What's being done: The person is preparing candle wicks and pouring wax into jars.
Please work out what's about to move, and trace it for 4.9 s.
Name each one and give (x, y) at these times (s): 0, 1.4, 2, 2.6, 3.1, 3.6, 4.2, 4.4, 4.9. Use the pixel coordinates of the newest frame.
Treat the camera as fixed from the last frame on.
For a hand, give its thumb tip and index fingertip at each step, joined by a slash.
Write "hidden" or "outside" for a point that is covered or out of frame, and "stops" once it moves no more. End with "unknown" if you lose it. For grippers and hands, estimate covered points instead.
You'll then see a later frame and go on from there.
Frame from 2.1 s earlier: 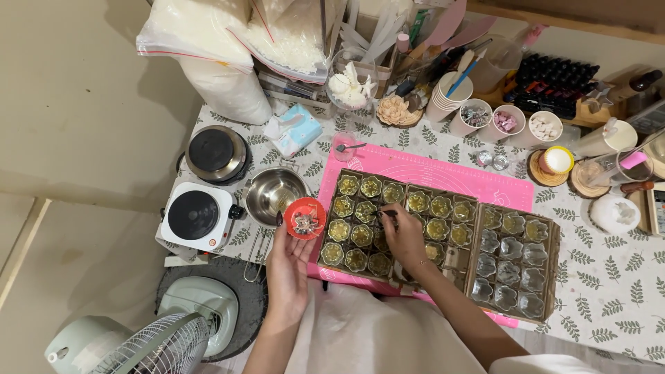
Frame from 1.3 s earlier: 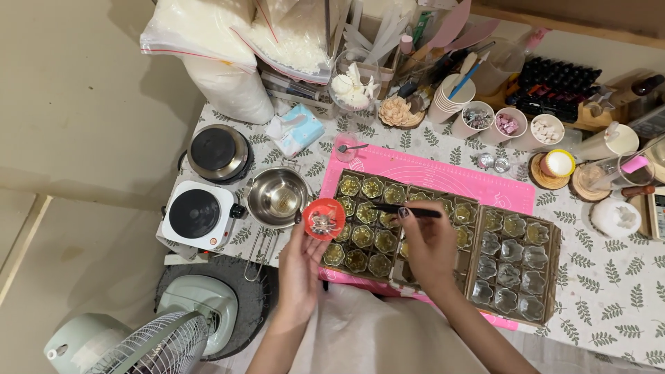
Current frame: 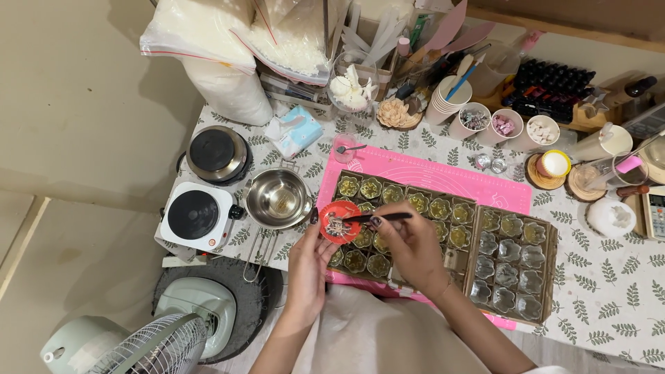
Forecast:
small red bowl of wicks: (340, 222) (345, 222) (311, 214) (318, 218) (338, 219) (348, 223) (339, 217) (334, 216) (278, 220)
black tweezers: (376, 217) (387, 227) (407, 227) (407, 226) (399, 217) (382, 199) (380, 206) (388, 215) (380, 222)
left hand: (313, 224)/(333, 220) (318, 222)/(337, 219) (286, 217)/(304, 212) (292, 221)/(309, 215) (313, 221)/(331, 217) (323, 224)/(338, 225) (314, 219)/(332, 215) (307, 218)/(327, 215) (256, 228)/(270, 218)
right hand: (380, 224)/(377, 219) (401, 239)/(397, 232) (407, 228)/(408, 224) (404, 228)/(406, 222) (406, 220)/(407, 214) (382, 202)/(383, 199) (384, 210)/(383, 205) (394, 218)/(393, 213) (377, 221)/(375, 217)

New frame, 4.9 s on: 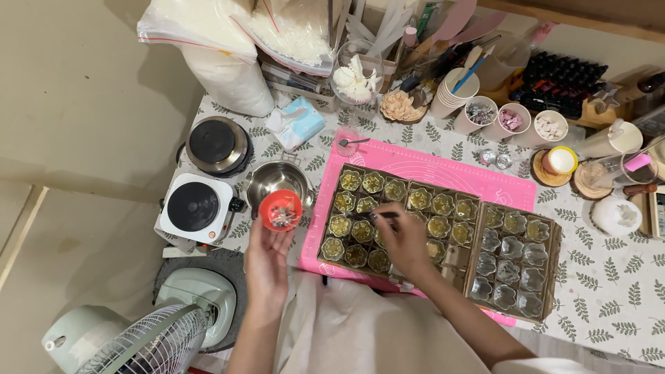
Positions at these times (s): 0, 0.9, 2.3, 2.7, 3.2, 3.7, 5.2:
small red bowl of wicks: (281, 211) (293, 209) (336, 215) (335, 214) (335, 213) (340, 214) (342, 215)
black tweezers: (384, 215) (365, 223) (375, 202) (375, 204) (373, 207) (370, 206) (355, 216)
left hand: (258, 219)/(272, 208) (268, 216)/(285, 208) (312, 218)/(326, 217) (311, 216)/(328, 214) (309, 215)/(325, 212) (315, 217)/(329, 216) (316, 217)/(330, 217)
right hand: (382, 214)/(380, 210) (363, 227)/(364, 222) (376, 207)/(376, 202) (379, 206)/(378, 202) (378, 213)/(377, 204) (379, 209)/(378, 202) (377, 236)/(369, 225)

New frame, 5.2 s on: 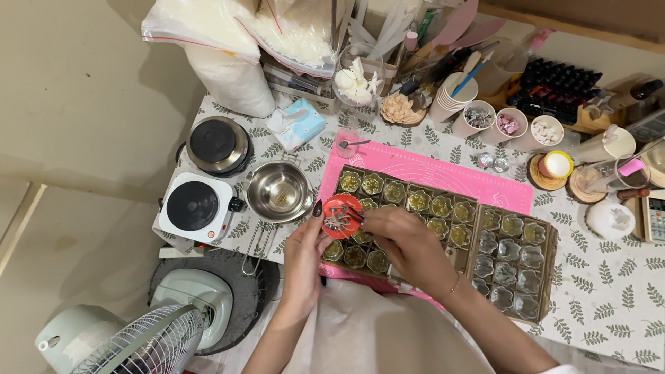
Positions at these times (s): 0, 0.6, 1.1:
black tweezers: (355, 215) (353, 217) (385, 211)
right hand: (377, 235)/(370, 224) (372, 239)/(363, 226) (390, 217)/(389, 209)

